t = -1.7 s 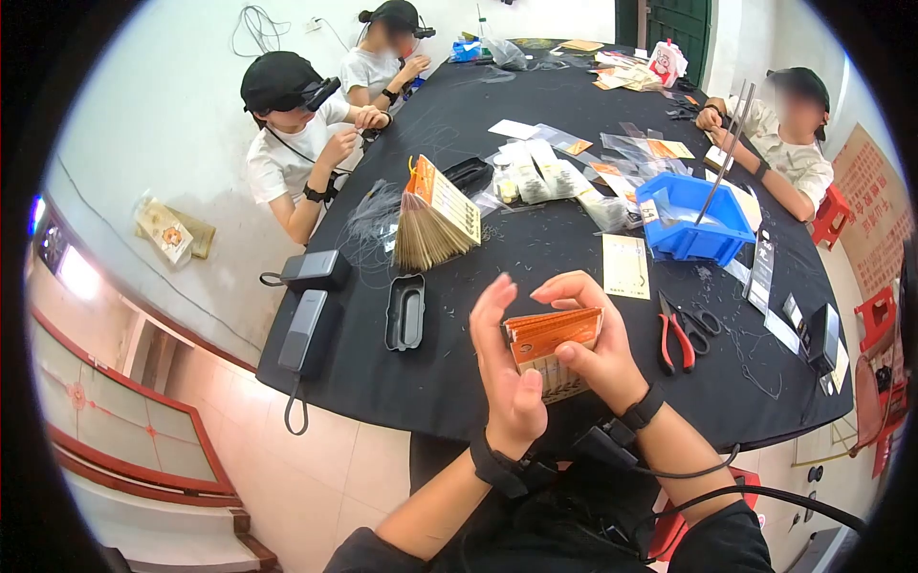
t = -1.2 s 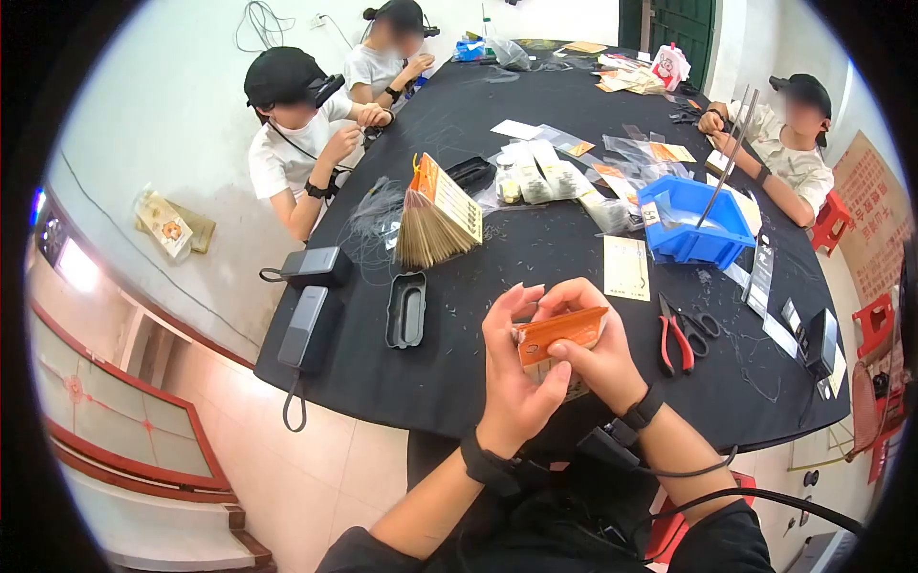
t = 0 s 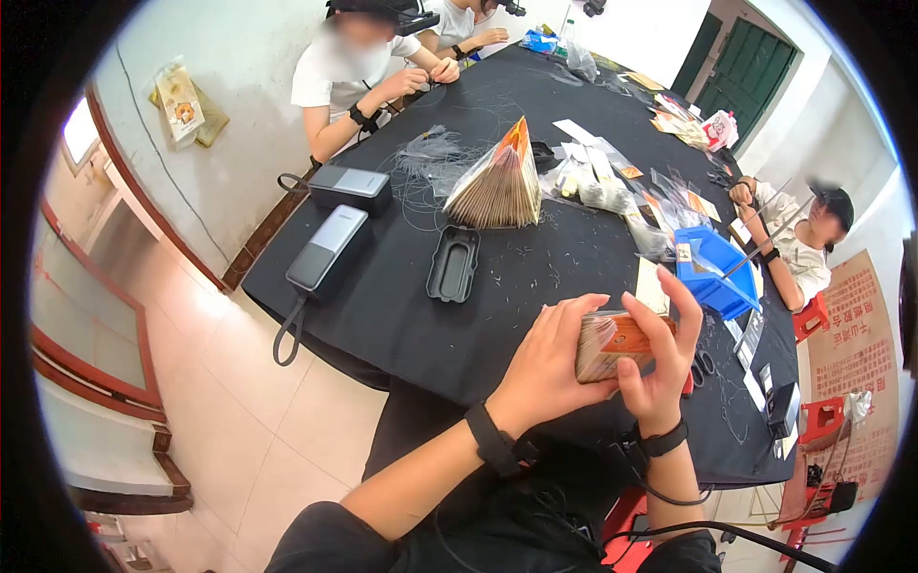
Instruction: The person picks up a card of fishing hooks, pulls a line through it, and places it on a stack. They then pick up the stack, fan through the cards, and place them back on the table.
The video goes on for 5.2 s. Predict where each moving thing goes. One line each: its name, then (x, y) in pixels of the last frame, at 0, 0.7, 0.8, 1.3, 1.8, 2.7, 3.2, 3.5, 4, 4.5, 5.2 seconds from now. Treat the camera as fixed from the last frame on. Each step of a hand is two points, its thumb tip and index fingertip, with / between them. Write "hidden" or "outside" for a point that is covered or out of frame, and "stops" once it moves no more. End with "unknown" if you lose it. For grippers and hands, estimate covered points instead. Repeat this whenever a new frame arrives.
stack of orange-topped fishing hook cards: (617, 345) (625, 345) (625, 344) (627, 340) (627, 345) (637, 340) (634, 306) (607, 270) (615, 268) (613, 272) (614, 255)
left hand: (613, 381)/(602, 298) (606, 374)/(598, 304) (607, 373)/(599, 306) (607, 372)/(603, 321) (606, 369)/(598, 321) (606, 365)/(604, 325) (588, 366)/(564, 283) (584, 362)/(561, 283) (579, 354)/(560, 287) (576, 352)/(562, 291) (569, 350)/(568, 299)
right hand: (612, 359)/(632, 298) (587, 358)/(680, 301) (585, 365)/(675, 297) (574, 351)/(668, 301) (575, 351)/(673, 309) (596, 324)/(688, 301) (628, 257)/(663, 229) (583, 225)/(596, 234) (592, 225)/(601, 228) (589, 234)/(620, 225) (615, 197)/(652, 192)

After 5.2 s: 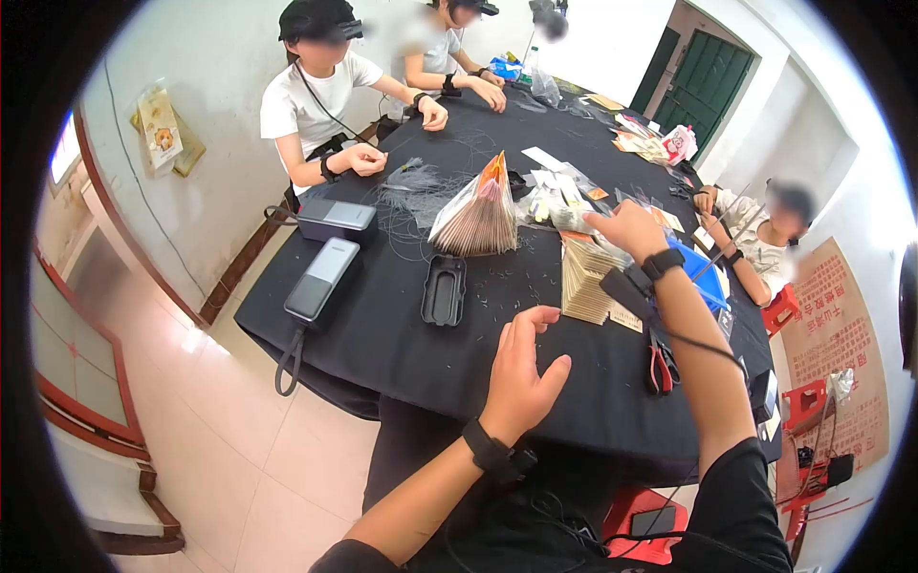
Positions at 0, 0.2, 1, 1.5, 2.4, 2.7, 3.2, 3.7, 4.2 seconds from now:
stack of orange-topped fishing hook cards: (478, 213) (478, 213) (490, 210) (480, 182) (570, 334) stops
left hand: (559, 360)/(555, 315) (533, 322)/(534, 284) (520, 222)/(508, 145) (505, 151)/(479, 103) (577, 250)/(591, 264) (574, 245)/(590, 265) (570, 247)/(587, 267) stops
right hand: (586, 220)/(620, 212) (576, 219)/(576, 206) (511, 253)/(535, 206) (532, 233)/(566, 182) (646, 343)/(630, 304) (646, 337)/(634, 302) (646, 333)/(654, 306) (643, 327)/(652, 312) (641, 330)/(650, 314)

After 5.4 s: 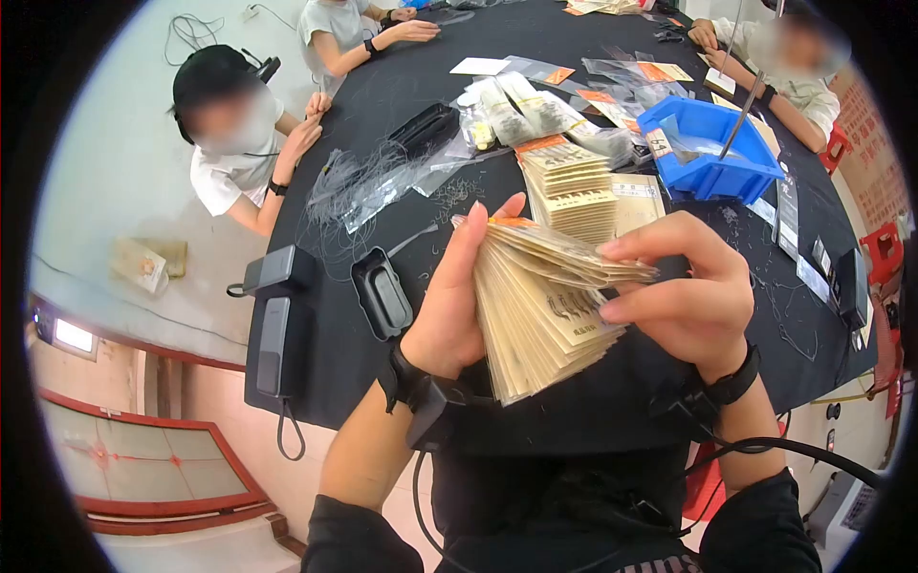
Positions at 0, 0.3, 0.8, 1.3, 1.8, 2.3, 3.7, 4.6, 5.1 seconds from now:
right hand: (622, 307)/(608, 303) (606, 323)/(601, 309) (610, 322)/(601, 313) (614, 314)/(606, 307) (603, 329)/(592, 312) (609, 330)/(597, 312) (605, 325)/(591, 313) (601, 337)/(575, 329) (612, 323)/(587, 314)

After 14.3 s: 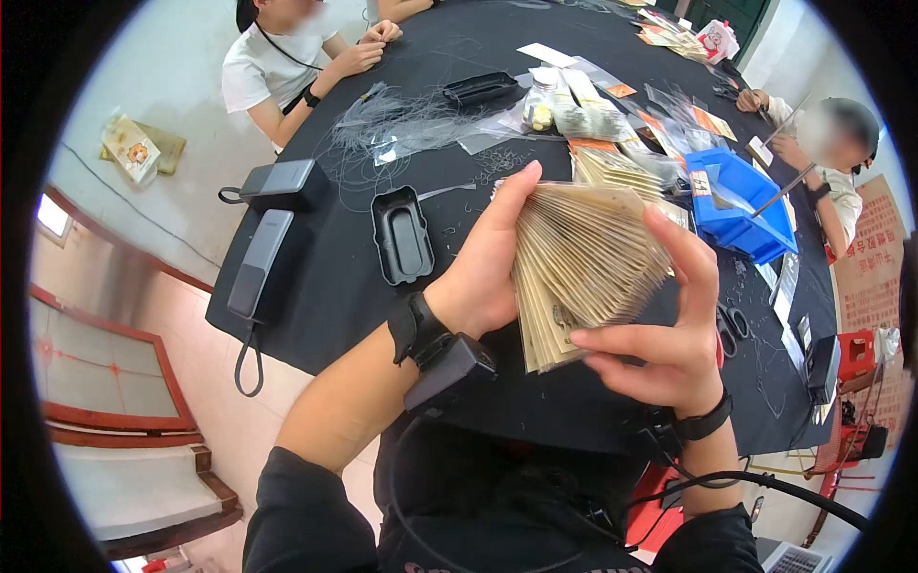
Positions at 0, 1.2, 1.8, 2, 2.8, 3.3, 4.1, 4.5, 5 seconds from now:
stack of orange-topped fishing hook cards: (584, 268) (580, 265) (581, 266) (580, 265) (581, 263) (584, 262) (586, 266) (581, 264) (566, 254)
left hand: (529, 158)/(587, 190) (528, 161)/(590, 193) (530, 162)/(588, 194) (527, 162)/(586, 193) (525, 165)/(588, 190) (528, 169)/(585, 195) (528, 172)/(584, 194) (525, 174)/(579, 195) (524, 192)/(534, 139)
right hand: (602, 345)/(593, 332) (598, 346)/(588, 333) (598, 350)/(592, 335) (595, 343)/(588, 331) (595, 346)/(586, 325) (598, 343)/(593, 334) (597, 346)/(590, 341) (591, 344)/(582, 335) (679, 340)/(697, 293)

